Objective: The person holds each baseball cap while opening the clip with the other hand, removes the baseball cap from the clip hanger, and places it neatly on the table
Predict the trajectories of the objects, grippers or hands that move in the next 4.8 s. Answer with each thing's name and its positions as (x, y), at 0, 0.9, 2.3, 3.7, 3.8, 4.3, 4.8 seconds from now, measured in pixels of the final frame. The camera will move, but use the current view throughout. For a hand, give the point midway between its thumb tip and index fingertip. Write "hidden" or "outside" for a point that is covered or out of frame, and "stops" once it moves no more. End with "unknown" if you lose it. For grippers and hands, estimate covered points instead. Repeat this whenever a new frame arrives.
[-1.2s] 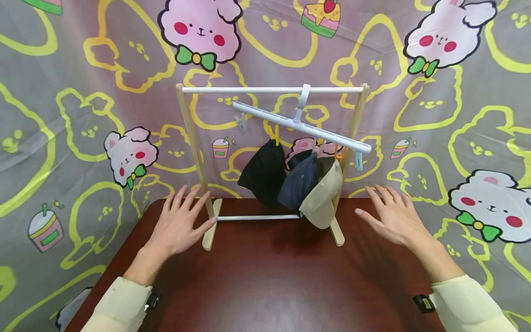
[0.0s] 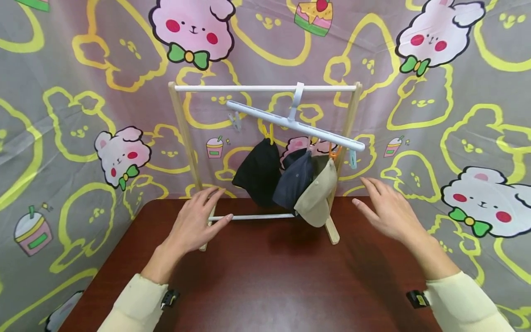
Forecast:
left hand: (228, 204) (255, 198) (292, 206) (302, 202) (302, 203) (297, 203) (294, 204)
right hand: (358, 189) (357, 180) (346, 171) (342, 167) (343, 165) (339, 158) (341, 153)

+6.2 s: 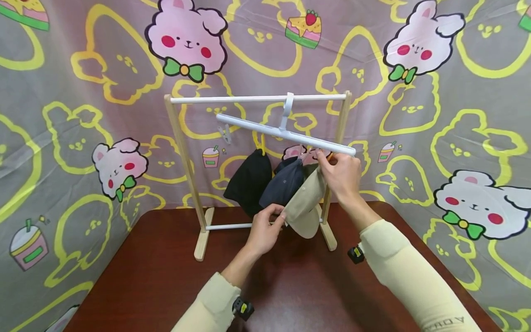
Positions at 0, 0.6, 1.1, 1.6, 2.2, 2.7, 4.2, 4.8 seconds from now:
beige baseball cap: (304, 203) (306, 203) (302, 203) (296, 202) (296, 203) (295, 204) (290, 213) (287, 218)
left hand: (287, 214) (288, 214) (283, 214) (274, 206) (274, 206) (273, 207) (264, 213) (259, 217)

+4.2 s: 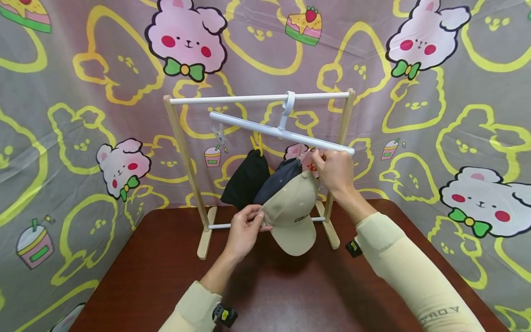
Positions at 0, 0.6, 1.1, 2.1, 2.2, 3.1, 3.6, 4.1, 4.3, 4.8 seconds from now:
beige baseball cap: (291, 212) (289, 217) (286, 222) (256, 237) (253, 238) (230, 237) (220, 242) (216, 241) stops
pale blue clip hanger: (281, 133) (285, 132) (289, 133) stops
left hand: (265, 212) (260, 216) (254, 220) (223, 232) (219, 232) (195, 236) (187, 242) (181, 244) (181, 246) (181, 253)
right hand: (320, 161) (323, 159) (329, 156) (332, 154) (332, 154) (333, 153) (333, 153) (335, 153) stops

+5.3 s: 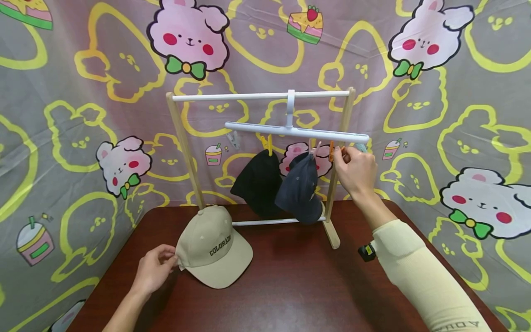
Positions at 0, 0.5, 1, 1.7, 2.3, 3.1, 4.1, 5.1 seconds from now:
left hand: (176, 255) (171, 257) (191, 264) (222, 265) (242, 258) (262, 241) (288, 197) (293, 195)
right hand: (340, 155) (339, 156) (339, 157) (337, 157) (334, 155) (328, 155) (318, 155) (321, 151)

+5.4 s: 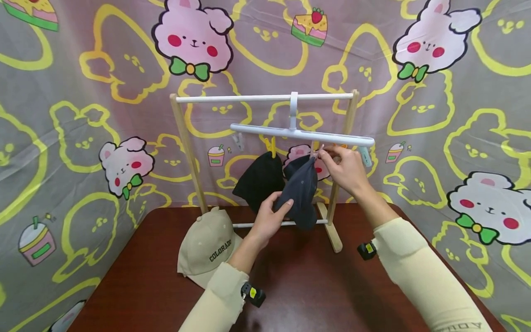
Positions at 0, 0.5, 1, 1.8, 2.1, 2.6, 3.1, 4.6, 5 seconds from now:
navy baseball cap: (299, 192) (299, 191) (301, 191) (303, 192) (303, 194) (301, 196) (298, 196) (296, 216) (297, 227)
left hand: (292, 198) (287, 198) (291, 202) (290, 204) (292, 207) (289, 206) stops

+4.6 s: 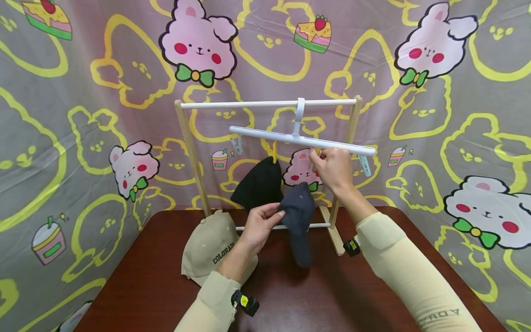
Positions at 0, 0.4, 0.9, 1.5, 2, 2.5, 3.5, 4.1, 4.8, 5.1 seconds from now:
navy baseball cap: (299, 219) (299, 230) (296, 235) (291, 246) (313, 256) (311, 259) (307, 262) stops
black baseball cap: (259, 185) (259, 185) (259, 185) (259, 185) (259, 185) (259, 185) (259, 185) (259, 185) (269, 191) (265, 190)
left hand: (286, 209) (289, 212) (281, 221) (269, 236) (282, 251) (277, 260) (261, 250) (249, 207) (253, 199) (253, 198)
right hand: (314, 159) (313, 158) (319, 156) (317, 154) (317, 154) (320, 154) (322, 155) (326, 156) (313, 155) (304, 153)

